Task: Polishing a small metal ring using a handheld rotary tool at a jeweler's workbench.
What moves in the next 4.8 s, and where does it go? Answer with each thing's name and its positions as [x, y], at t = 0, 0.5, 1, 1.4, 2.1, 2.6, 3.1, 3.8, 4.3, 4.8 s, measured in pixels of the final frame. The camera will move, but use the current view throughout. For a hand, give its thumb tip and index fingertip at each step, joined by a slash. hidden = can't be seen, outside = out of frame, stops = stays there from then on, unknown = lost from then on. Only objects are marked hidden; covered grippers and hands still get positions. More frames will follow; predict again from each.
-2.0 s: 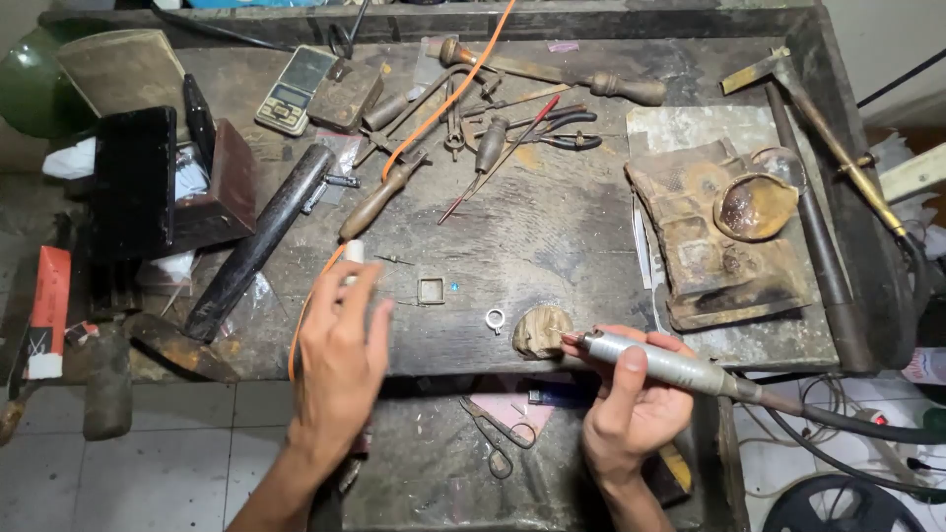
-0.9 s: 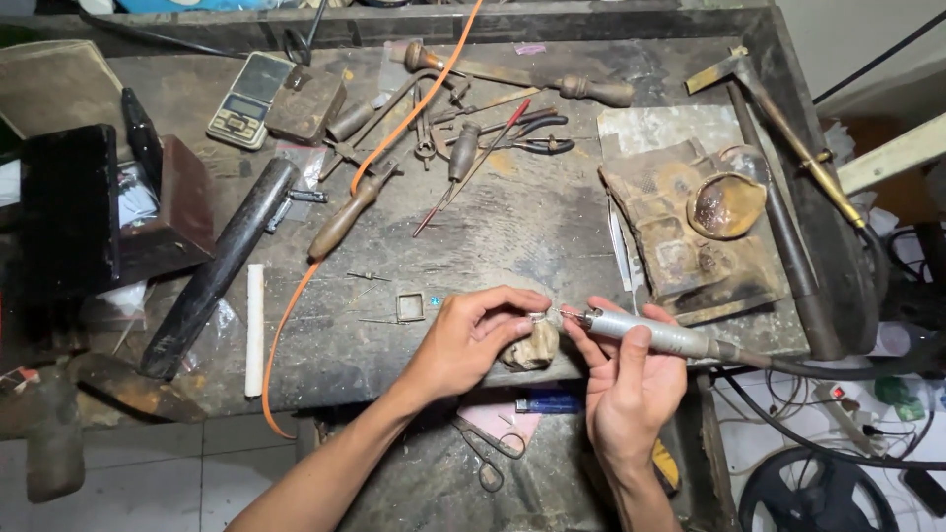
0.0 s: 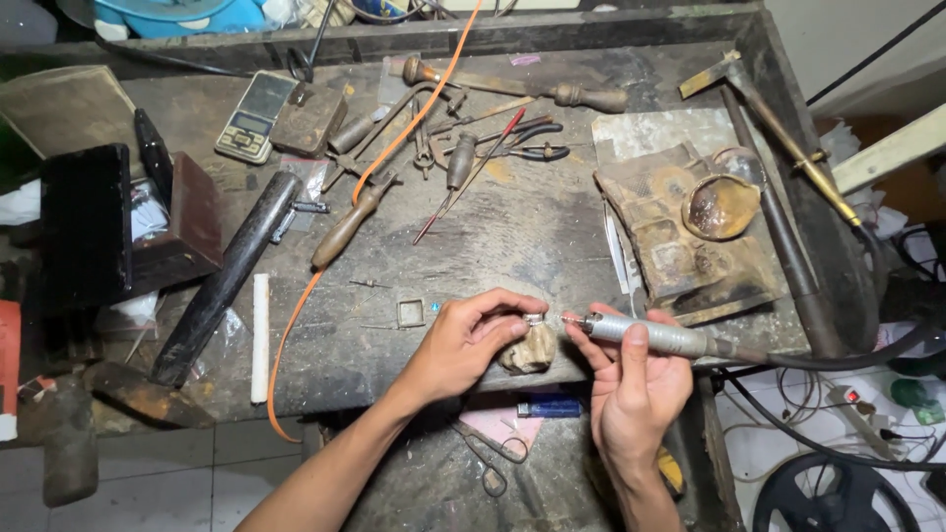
left hand: [524, 326]/[540, 310] [526, 323]/[535, 316] [528, 326]/[519, 327] [528, 323]/[508, 327] [526, 323]/[519, 323] [527, 323]/[512, 326] [529, 324]/[523, 327] stops
right hand: [633, 329]/[644, 314] [612, 336]/[640, 319] [607, 334]/[631, 326] [604, 333]/[630, 326] [598, 335]/[629, 326] [590, 330]/[617, 322] [587, 326]/[611, 319] [610, 321]/[617, 319] [597, 325]/[609, 319] [589, 327]/[602, 322]

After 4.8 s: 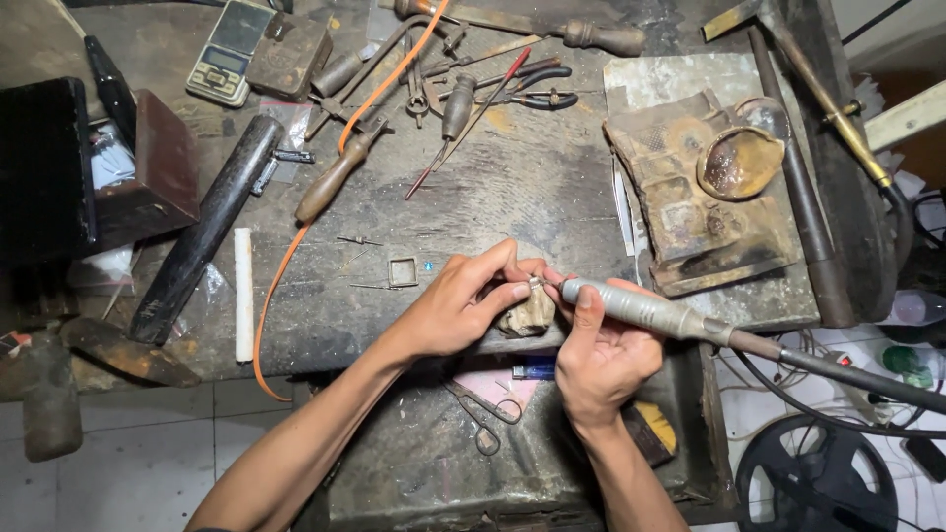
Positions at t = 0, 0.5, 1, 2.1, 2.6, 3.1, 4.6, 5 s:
silver rotary tool handpiece: [634, 309] [635, 306] [670, 314] [666, 316] [667, 315] [668, 316] [641, 307] [635, 313]
left hand: [532, 287]/[519, 287] [535, 288]/[524, 285] [522, 282]/[516, 285] [521, 253]/[539, 258] [520, 253]/[538, 258] [520, 253]/[538, 258] [522, 291]/[517, 291] [522, 285]/[518, 285]
right hand: [590, 291]/[604, 285] [592, 288]/[606, 284] [641, 292]/[659, 284] [637, 297]/[648, 287] [640, 297]/[660, 287] [640, 298]/[663, 288] [602, 293]/[614, 283] [591, 297]/[610, 285]

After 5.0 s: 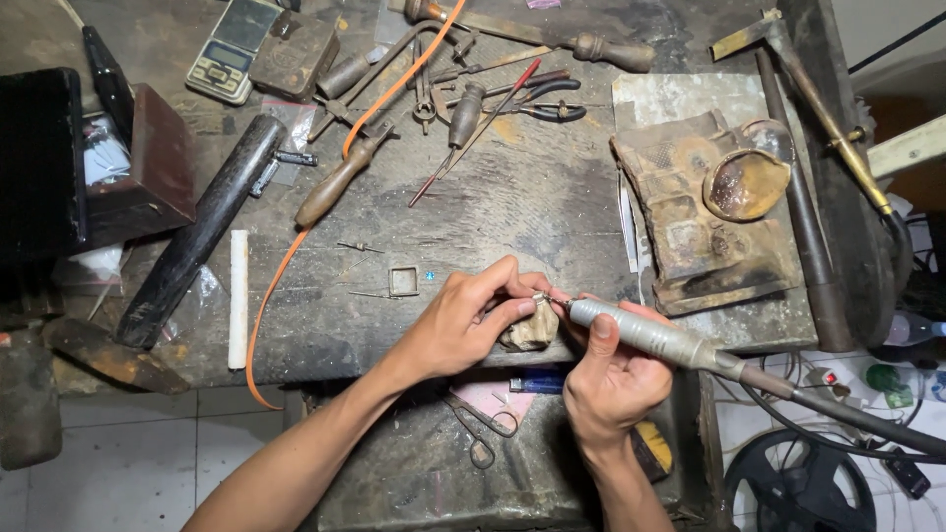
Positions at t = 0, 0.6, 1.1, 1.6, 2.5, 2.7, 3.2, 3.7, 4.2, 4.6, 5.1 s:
silver rotary tool handpiece: [643, 334] [643, 323] [647, 313] [647, 321] [642, 315] [649, 313] [645, 314] [641, 312] [642, 316] [666, 324] [677, 332]
right hand: [600, 316]/[618, 304] [602, 305]/[617, 300] [591, 294]/[601, 287] [607, 299]/[612, 293] [595, 297]/[605, 293] [603, 291]/[608, 287] [603, 295]/[610, 290] [589, 292]/[598, 287] [592, 295]/[601, 292] [623, 297]/[627, 293] [633, 307]/[632, 306]

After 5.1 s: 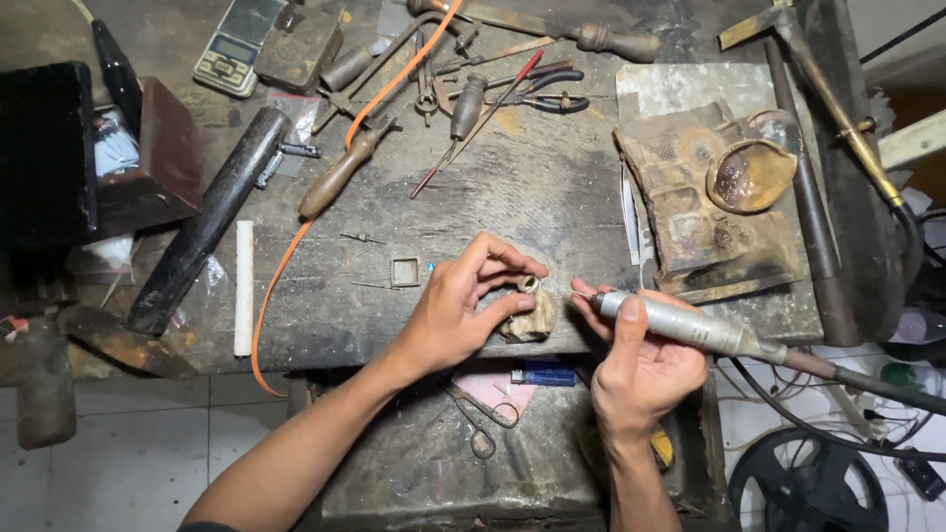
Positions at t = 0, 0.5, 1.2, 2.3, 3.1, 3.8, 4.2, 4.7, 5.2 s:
silver rotary tool handpiece: [673, 322] [672, 322] [673, 323] [674, 327] [681, 339] [618, 355] [607, 350] [664, 340] [671, 335]
small silver ring: [529, 284] [528, 284] [534, 283] [485, 289] stops
white stick: [242, 288] [242, 288] [242, 288] [242, 288] [242, 288] [469, 340] [487, 351] [283, 280] [289, 285]
small clear zip bag: hidden hidden hidden hidden hidden hidden [405, 352] [405, 352] [405, 330]
left hand: [535, 302]/[519, 273] [538, 306]/[520, 264] [534, 298]/[518, 263] [494, 303]/[490, 265] [370, 318]/[371, 287] [470, 354]/[471, 325] [488, 362]/[493, 336] [359, 301]/[361, 264] [370, 325]/[400, 281]
right hand: [628, 297]/[628, 297] [628, 299]/[627, 296] [634, 303]/[633, 298] [638, 307]/[633, 301] [649, 317]/[646, 309] [581, 353]/[582, 335] [565, 349]/[572, 329] [627, 330]/[659, 298] [639, 325]/[685, 294]

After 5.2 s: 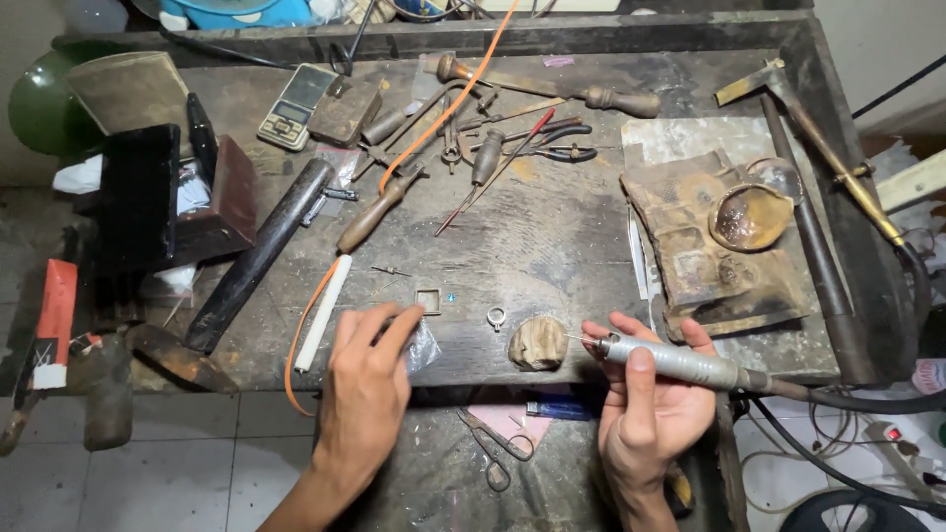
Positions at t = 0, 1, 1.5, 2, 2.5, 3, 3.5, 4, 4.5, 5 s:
silver rotary tool handpiece: [670, 362] [666, 337] [662, 339] [664, 343] [658, 345] [648, 342] stops
small silver ring: [497, 318] [543, 310] stops
small clear zip bag: [420, 346] [393, 348] stops
left hand: [391, 348]/[419, 307] [537, 316]/[549, 304] [539, 324]/[548, 309] [541, 325]/[546, 307] [537, 325]/[549, 313] [532, 319]/[538, 315] [535, 315]/[523, 321] stops
right hand: [637, 351]/[683, 324] [650, 328]/[656, 314] [647, 332]/[649, 317] [653, 338]/[658, 320] [643, 337]/[656, 320] [626, 334]/[644, 321] [612, 333]/[636, 325] stops

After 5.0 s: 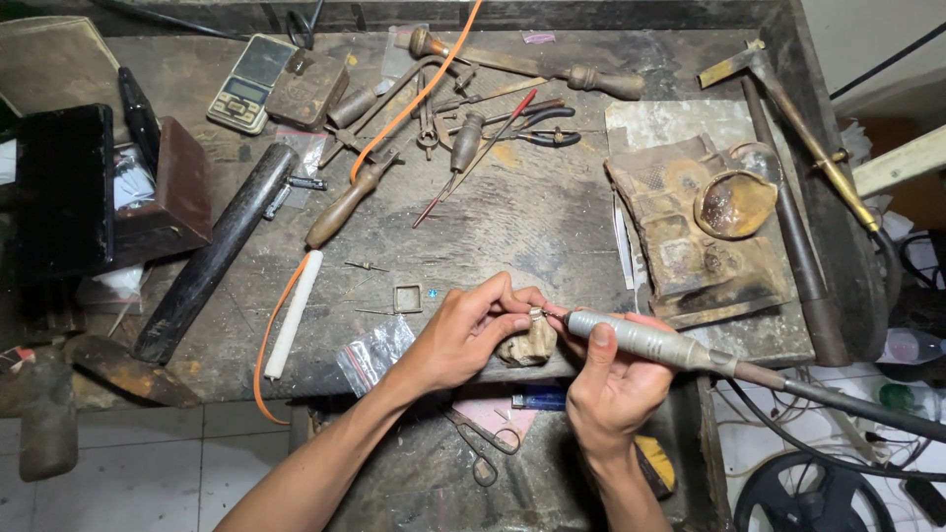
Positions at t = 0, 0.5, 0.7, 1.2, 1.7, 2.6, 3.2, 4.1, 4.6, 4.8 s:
silver rotary tool handpiece: [637, 340] [638, 337] [637, 339] [636, 339] [636, 338] [636, 343] [631, 340] [612, 450] [588, 530] outside
right hand: [602, 328]/[623, 318] [594, 323]/[616, 316] [592, 324]/[616, 316] [589, 326]/[611, 314] [586, 323]/[605, 313] [594, 325]/[611, 321] [585, 322]/[602, 316] [584, 472]/[578, 438] outside/[545, 520] outside

